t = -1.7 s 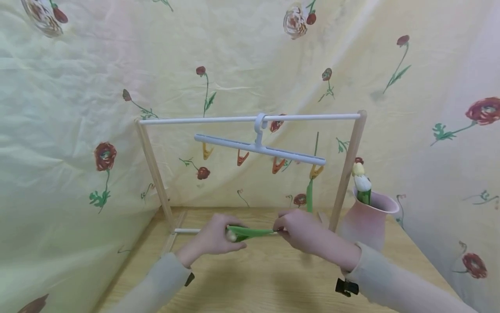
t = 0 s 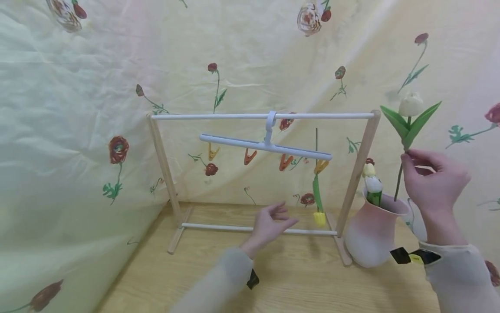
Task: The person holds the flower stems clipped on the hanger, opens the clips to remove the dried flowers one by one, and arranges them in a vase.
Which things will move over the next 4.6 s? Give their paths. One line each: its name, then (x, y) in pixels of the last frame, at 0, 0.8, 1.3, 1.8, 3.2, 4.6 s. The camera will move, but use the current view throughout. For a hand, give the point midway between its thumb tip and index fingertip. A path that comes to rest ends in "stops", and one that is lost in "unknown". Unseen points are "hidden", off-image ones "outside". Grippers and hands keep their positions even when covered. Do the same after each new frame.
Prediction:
white tulip with green leaves: (407, 142) (398, 166) (390, 175) (387, 198) stops
yellow tulip with green stem: (316, 186) (316, 186) (316, 186) (315, 184) (318, 190) (315, 204)
left hand: (301, 210) (323, 203) (330, 202) (334, 204) (335, 212) (325, 227)
right hand: (416, 151) (407, 174) (401, 183) (414, 180) (343, 168) (334, 170)

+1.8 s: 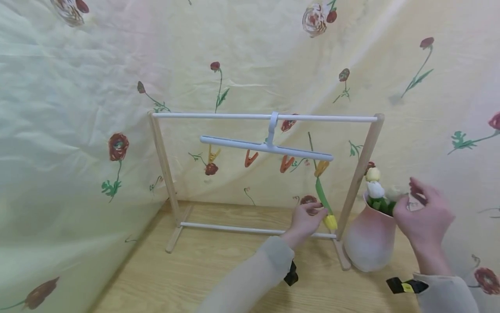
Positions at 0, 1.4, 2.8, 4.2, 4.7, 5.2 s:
yellow tulip with green stem: (320, 188) (322, 194) (319, 208) (285, 235) (285, 234) (278, 230)
left hand: (335, 207) (335, 215) (325, 231) (273, 232) (270, 230) (270, 227)
right hand: (417, 185) (345, 171) (336, 173) (331, 180) (312, 200) (287, 228)

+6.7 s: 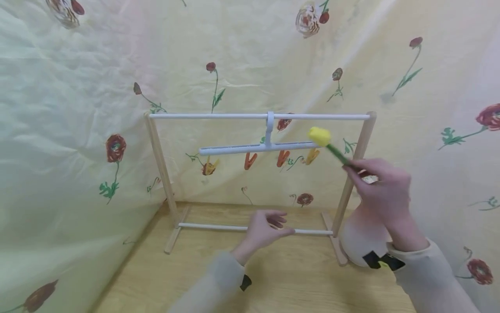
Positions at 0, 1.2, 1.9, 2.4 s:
yellow tulip with green stem: (342, 158) (389, 165) (386, 177) (381, 186)
left hand: (300, 223) (352, 226) (368, 216) (373, 215)
right hand: (354, 166) (397, 164) (394, 179) (392, 183)

